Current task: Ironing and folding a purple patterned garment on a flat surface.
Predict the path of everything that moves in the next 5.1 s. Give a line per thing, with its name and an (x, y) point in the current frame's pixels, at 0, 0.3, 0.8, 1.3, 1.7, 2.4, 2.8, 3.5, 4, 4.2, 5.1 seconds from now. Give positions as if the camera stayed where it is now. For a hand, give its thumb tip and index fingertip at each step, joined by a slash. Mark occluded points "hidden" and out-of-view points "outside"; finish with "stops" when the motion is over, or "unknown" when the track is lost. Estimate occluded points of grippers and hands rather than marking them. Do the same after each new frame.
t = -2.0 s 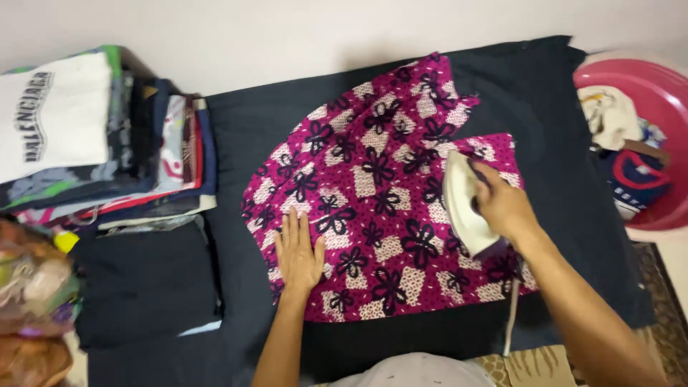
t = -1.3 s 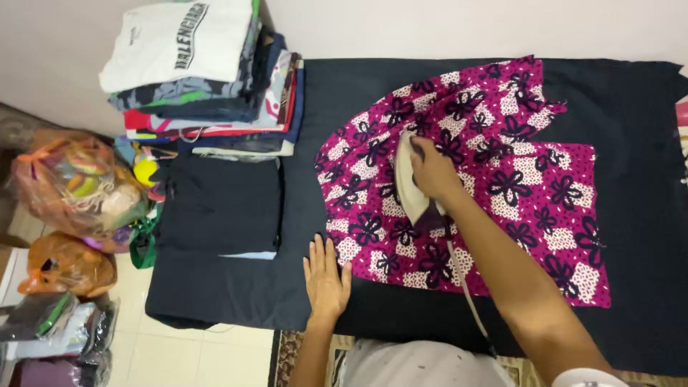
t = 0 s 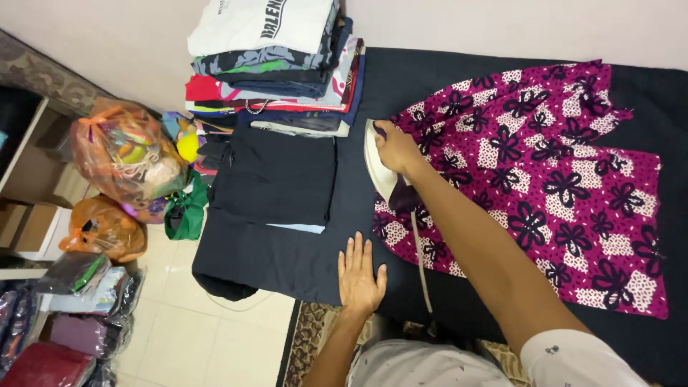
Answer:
purple floral patterned shorts: (532, 183) (532, 183) (532, 183) (532, 183) (532, 183) (529, 229) (529, 205) (515, 188) (577, 139) (628, 173) (511, 216)
white and purple iron: (387, 167) (394, 226) (510, 254) outside outside stops
left hand: (383, 265)/(367, 239) (381, 267)/(361, 237) (412, 241)/(401, 212) (410, 241)/(398, 211) (389, 252)/(394, 231) (368, 278)/(367, 272) (356, 224)/(351, 222) (377, 221)/(367, 217) (363, 182)/(350, 179) (358, 201)/(347, 190) (402, 176)/(393, 171)
right hand: (378, 137)/(380, 121) (383, 205)/(385, 184) (477, 241)/(477, 216) outside (650, 323)/(640, 303) (652, 328)/(650, 319) (648, 139)/(648, 131) (559, 103)/(559, 101) outside outside (603, 160)/(602, 154)

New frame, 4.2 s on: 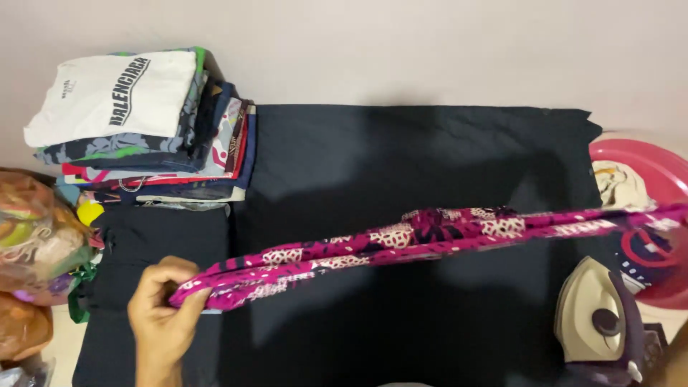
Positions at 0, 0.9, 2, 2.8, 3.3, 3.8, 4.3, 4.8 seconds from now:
purple floral patterned shorts: (430, 239) (401, 258) (400, 247) stops
white and purple iron: (599, 319) (599, 319) (599, 319) (599, 319) (599, 319) (599, 319) (570, 318) (310, 257)
left hand: (210, 284)/(193, 276) (303, 225)/(296, 221) (332, 256)/(313, 229) (328, 258)/(310, 227) (335, 251)/(308, 215) (304, 235)/(283, 207) (273, 235)/(257, 218) (289, 239)/(279, 217)
right hand: (621, 183)/(625, 183) (484, 187)/(484, 182) (503, 279)/(510, 277) (509, 297)/(528, 284) (440, 237)/(461, 215) (513, 239)/(537, 215) (565, 314)/(571, 319) (313, 239)/(332, 231)

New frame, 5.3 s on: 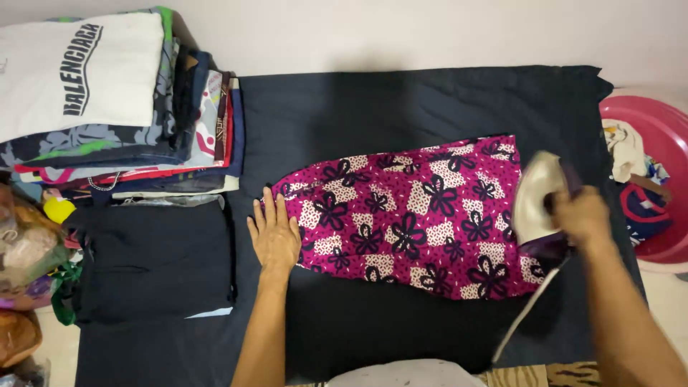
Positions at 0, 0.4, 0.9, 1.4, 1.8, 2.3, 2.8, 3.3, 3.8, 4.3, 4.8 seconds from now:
white and purple iron: (546, 210) (374, 199) (439, 170) (431, 180) (307, 225) (543, 200) (368, 190) (559, 169) (410, 246) (537, 258) (504, 273)
left hand: (293, 218)/(278, 194) (287, 213)/(273, 188) (287, 214)/(273, 189) (261, 204)/(252, 194) (266, 204)/(261, 202) (270, 202)/(262, 202) (308, 202)/(295, 179) (312, 210)/(297, 185) (312, 215)/(295, 192) stops
right hand: (547, 189)/(567, 198) (377, 195)/(389, 180) (441, 166)/(452, 162) (425, 177)/(434, 174) (297, 227)/(316, 217) (545, 188)/(565, 195) (358, 189)/(366, 173) (550, 159)/(561, 173) (414, 258)/(415, 245) (542, 270)/(543, 259) (508, 293)/(510, 280)

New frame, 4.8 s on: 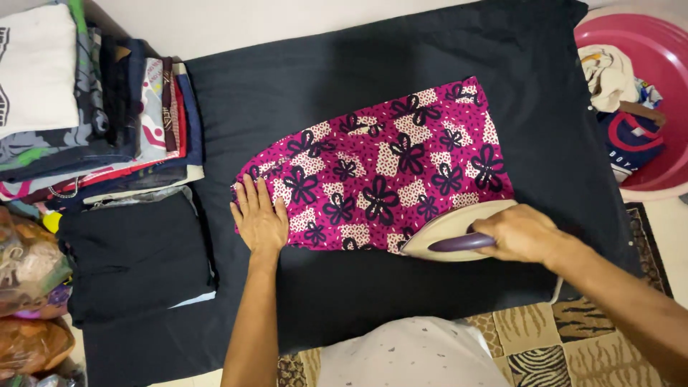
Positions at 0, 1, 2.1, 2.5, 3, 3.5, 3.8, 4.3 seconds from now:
purple floral patterned shorts: (385, 174) (385, 174) (385, 174) (385, 174) (385, 174) (385, 174) (385, 174) (374, 189)
white and purple iron: (464, 234) (323, 242) (249, 225) (248, 227) (344, 232) (565, 182) (565, 189) (577, 202)
left hand: (279, 199)/(258, 178) (229, 215)/(210, 197) (228, 264)/(219, 253) (217, 265)/(205, 254) (284, 205)/(251, 186) (300, 199)/(269, 176) (359, 248)/(343, 218) (405, 266)/(403, 258)
right hand: (479, 250)/(481, 236) (326, 250)/(338, 236) (238, 219)/(259, 214) (237, 229)/(258, 222) (340, 231)/(353, 232) (570, 164)/(584, 175) (552, 195)/(580, 171) (488, 260)/(484, 248)

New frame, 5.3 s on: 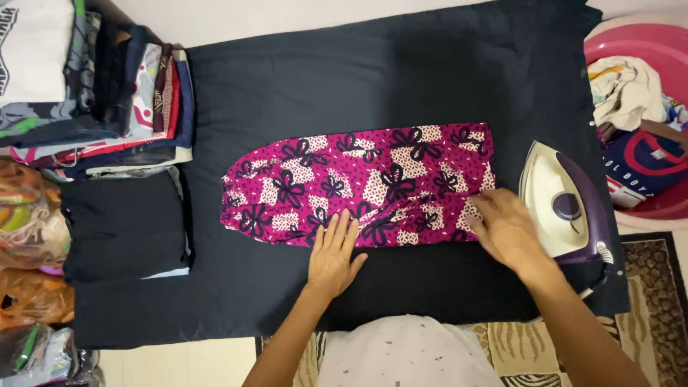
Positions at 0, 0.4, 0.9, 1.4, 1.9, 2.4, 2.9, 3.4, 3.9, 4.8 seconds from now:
purple floral patterned shorts: (363, 188) (363, 188) (363, 188) (363, 188) (363, 188) (363, 188) (363, 188) (363, 188) (376, 186) (395, 188)
white and purple iron: (563, 204) (556, 201) (409, 219) (491, 201) (417, 218) (341, 237) (338, 235) (456, 225) (556, 220) (557, 221)
left hand: (365, 253)/(355, 218) (394, 265)/(388, 227) (381, 248)/(363, 214) (380, 246)/(362, 211) (276, 225)/(243, 206) (271, 225)/(246, 207) (268, 227)/(247, 208) (270, 225)/(248, 206) (239, 213)/(209, 214) (313, 224)/(286, 198)
right hand: (475, 216)/(479, 195) (558, 190)/(578, 198) (414, 220)/(431, 214) (486, 201)/(509, 197) (419, 217)/(435, 207) (336, 257)/(342, 240) (332, 253)/(337, 236) (463, 217)/(481, 211) (559, 198)/(602, 191) (554, 200)/(586, 186)

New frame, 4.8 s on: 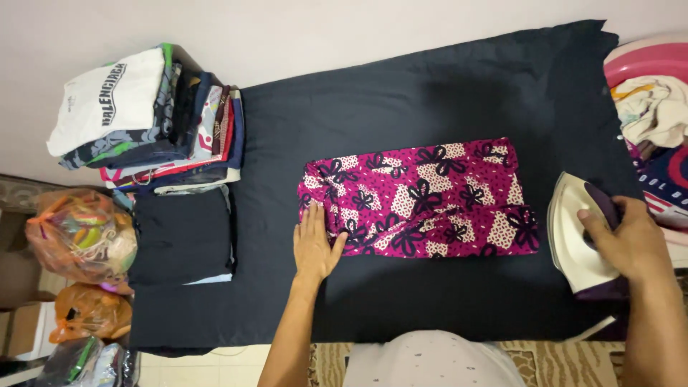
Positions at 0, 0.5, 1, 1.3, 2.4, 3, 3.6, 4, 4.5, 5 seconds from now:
purple floral patterned shorts: (417, 201) (417, 201) (417, 201) (417, 201) (411, 198) (403, 206) (400, 201) (408, 194) (434, 204) (429, 202)
white and purple iron: (588, 236) (598, 246) (329, 223) (326, 222) (490, 241) (578, 239) (569, 236) stops
left hand: (343, 234)/(320, 209) (339, 207)/(323, 180) (297, 224)/(288, 205) (307, 242)/(298, 220) (332, 213)/(323, 218) (305, 221)/(297, 227) (308, 189)/(299, 189) (319, 178)/(308, 180) (396, 168)/(378, 162) (365, 185)/(354, 174)
right hand: (584, 215)/(619, 202) (591, 241)/(623, 238) (324, 217)/(326, 184) (319, 210)/(319, 184) (503, 250)/(524, 227) (575, 232)/(623, 222) (303, 268)/(304, 244) (327, 253)/(330, 243) (406, 245)/(421, 240) (400, 181)/(421, 180)

